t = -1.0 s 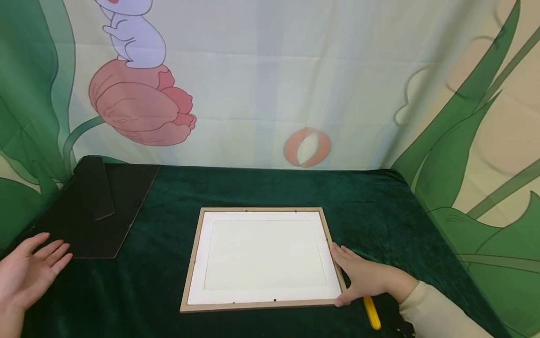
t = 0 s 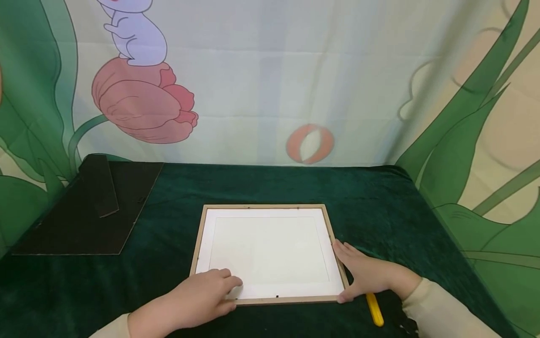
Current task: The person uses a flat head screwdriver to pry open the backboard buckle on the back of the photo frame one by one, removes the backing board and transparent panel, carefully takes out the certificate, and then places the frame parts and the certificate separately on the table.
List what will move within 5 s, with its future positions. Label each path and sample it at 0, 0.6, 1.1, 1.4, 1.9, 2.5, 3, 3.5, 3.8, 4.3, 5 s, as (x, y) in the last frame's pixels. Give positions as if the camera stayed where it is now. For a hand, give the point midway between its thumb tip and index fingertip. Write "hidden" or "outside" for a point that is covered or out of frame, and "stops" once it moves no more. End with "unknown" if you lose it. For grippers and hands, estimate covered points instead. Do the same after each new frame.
white mat border: (267, 251) (268, 251) (267, 250) (266, 247) (262, 244) (246, 242) (231, 239) (217, 232) (206, 225) (174, 207) (156, 202)
left hand: (242, 289) (243, 282) (243, 281) (245, 278) (237, 273) (221, 273) (207, 273) (199, 268) (190, 263) (179, 249) (186, 223)

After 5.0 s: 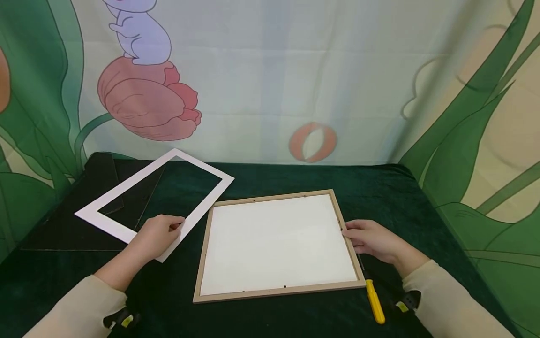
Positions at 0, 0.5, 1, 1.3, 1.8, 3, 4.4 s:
white mat border: (160, 199) (177, 205) (186, 204) stops
wooden photo frame: (277, 244) (295, 237) (299, 236) (296, 236) (278, 243) (262, 257) (262, 257)
red-bordered certificate with white back: (277, 244) (295, 237) (299, 236) (296, 236) (278, 243) (262, 257) (259, 250)
left hand: (190, 220) (208, 222) (219, 216) (224, 212) (214, 219) (203, 226) (202, 223)
right hand: (336, 223) (355, 216) (360, 216) (358, 215) (341, 224) (322, 246) (319, 254)

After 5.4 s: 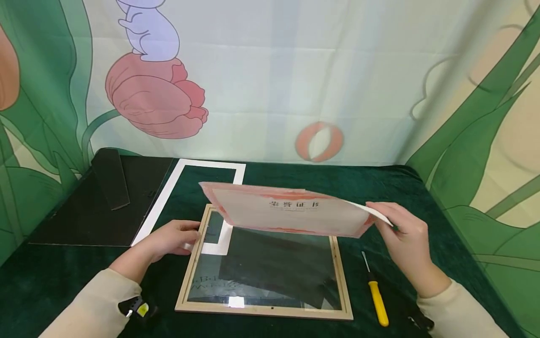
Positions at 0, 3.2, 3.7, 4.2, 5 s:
red-bordered certificate with white back: (291, 210) hidden (395, 212) stops

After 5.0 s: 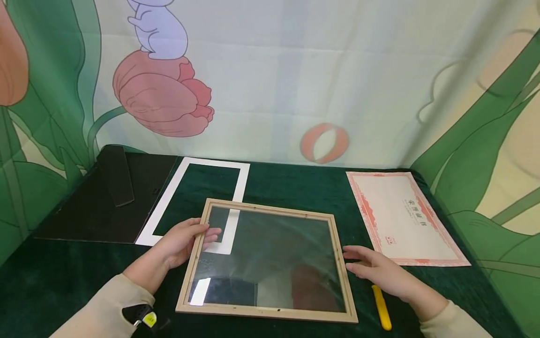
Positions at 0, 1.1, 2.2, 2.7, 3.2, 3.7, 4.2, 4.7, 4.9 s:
transparent panel: (267, 257) (266, 258) (266, 256) (266, 258) (267, 260) (266, 260) (261, 257) (247, 257) (240, 257)
left hand: (214, 218) (213, 221) (216, 211) (212, 216) (214, 220) (216, 221) (212, 222) (202, 222) (194, 221)
right hand: (338, 249) (334, 254) (319, 261) (319, 263) (322, 264) (329, 258) stops

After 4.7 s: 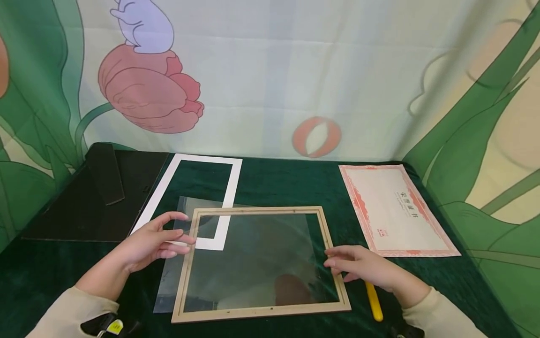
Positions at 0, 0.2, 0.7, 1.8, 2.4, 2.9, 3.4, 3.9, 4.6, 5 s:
wooden photo frame: (260, 260) (260, 260) (260, 260) (260, 260) (260, 254) (260, 248) (242, 239) (227, 237) (197, 239) (172, 234)
transparent panel: (239, 253) (231, 254) (232, 245) (299, 221) (308, 210) (322, 203) (331, 202) (324, 200) (318, 198) (313, 200)
left hand: (193, 219) (185, 218) (178, 214) (202, 240) (201, 235) (203, 224) (186, 214) (171, 209) (134, 217) (109, 217)
right hand: (323, 249) (323, 249) (320, 244) (356, 234) (364, 230) (372, 227) (377, 223) (370, 220) (359, 221) (348, 227)

